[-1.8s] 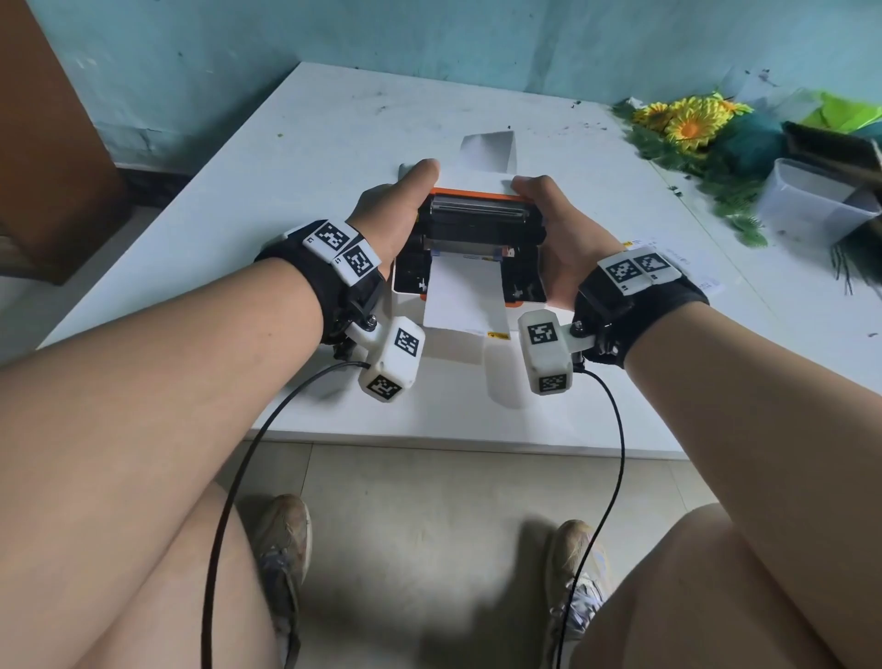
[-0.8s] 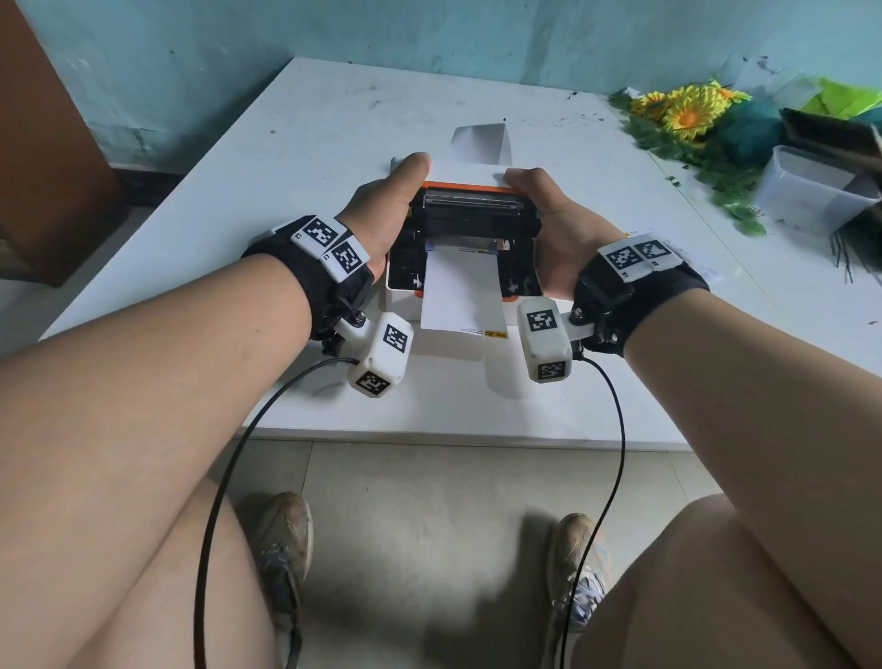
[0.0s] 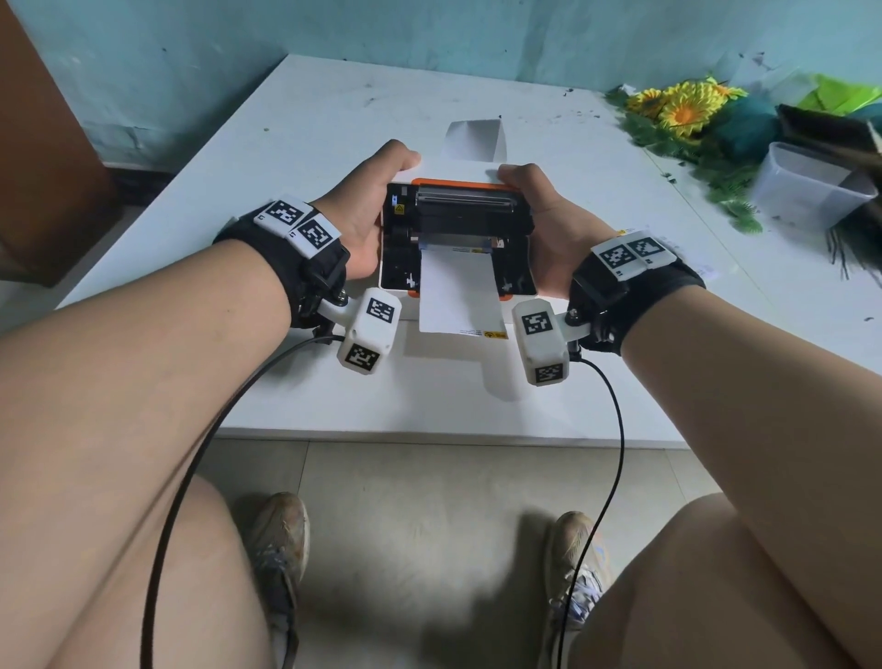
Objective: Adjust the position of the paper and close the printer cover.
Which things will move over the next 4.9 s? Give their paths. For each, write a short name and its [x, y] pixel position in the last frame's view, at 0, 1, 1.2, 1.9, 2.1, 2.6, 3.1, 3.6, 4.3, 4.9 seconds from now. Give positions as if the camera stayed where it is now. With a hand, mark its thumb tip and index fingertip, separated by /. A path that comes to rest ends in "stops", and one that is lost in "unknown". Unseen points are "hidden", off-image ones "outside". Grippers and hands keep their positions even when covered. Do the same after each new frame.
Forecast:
left hand: [420, 163]/[423, 193] [416, 160]/[424, 193] [416, 159]/[428, 198] [415, 144]/[429, 204] [412, 147]/[428, 202] [403, 150]/[414, 207] [405, 157]/[416, 210] [418, 153]/[423, 199] [418, 171]/[422, 209] [422, 168]/[419, 203]
right hand: [494, 176]/[477, 217] [500, 173]/[489, 186] [498, 171]/[487, 201] [489, 168]/[494, 211] [495, 170]/[487, 213] [496, 162]/[481, 218] [497, 167]/[483, 221] [498, 173]/[488, 212] [508, 178]/[490, 219] [467, 283]/[470, 255]

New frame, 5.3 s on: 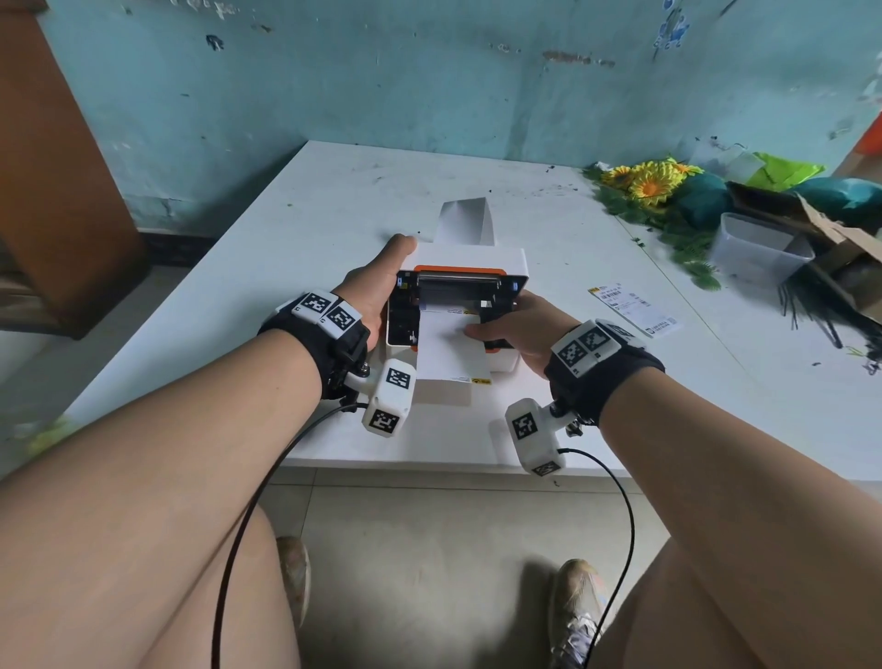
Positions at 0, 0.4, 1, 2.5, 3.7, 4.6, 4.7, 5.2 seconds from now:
white and orange label printer: [456, 297] [457, 298] [453, 298] [455, 302] [486, 293] [486, 295] stops
white label paper strip: [451, 345] [455, 346] [449, 350] [461, 345] [487, 330] [486, 333] stops
left hand: [423, 242]/[422, 268] [422, 242]/[425, 267] [424, 239]/[420, 269] [417, 246]/[403, 272] [457, 233]/[433, 262] [449, 246]/[433, 262] [450, 248]/[432, 260] [455, 258]/[431, 256]
right hand: [467, 335]/[469, 307] [472, 336]/[472, 308] [487, 257]/[468, 277] [484, 355]/[493, 354] [506, 337]/[515, 338] stops

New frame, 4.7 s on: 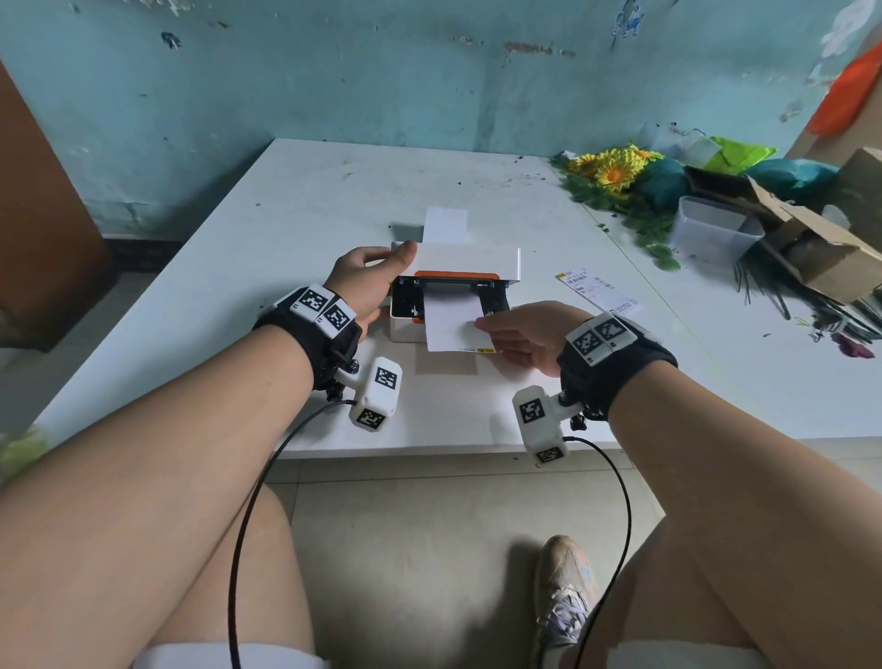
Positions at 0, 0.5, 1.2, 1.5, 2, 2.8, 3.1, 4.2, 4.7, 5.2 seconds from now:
left hand: [416, 241]/[400, 253] [420, 249]/[398, 249] [425, 276]/[399, 258] [427, 282]/[409, 267] [428, 267]/[394, 260] [425, 281]/[410, 275] [426, 281]/[416, 278] [423, 281]/[407, 276] [431, 273]/[393, 282] [391, 281]/[394, 276]
right hand: [476, 327]/[479, 325] [474, 330]/[480, 326] [474, 330]/[479, 327] [474, 331]/[480, 325] [476, 331]/[481, 323] [497, 265]/[500, 301] [509, 264]/[505, 305] [505, 278]/[503, 308] [489, 272]/[497, 304] [512, 269]/[504, 291]

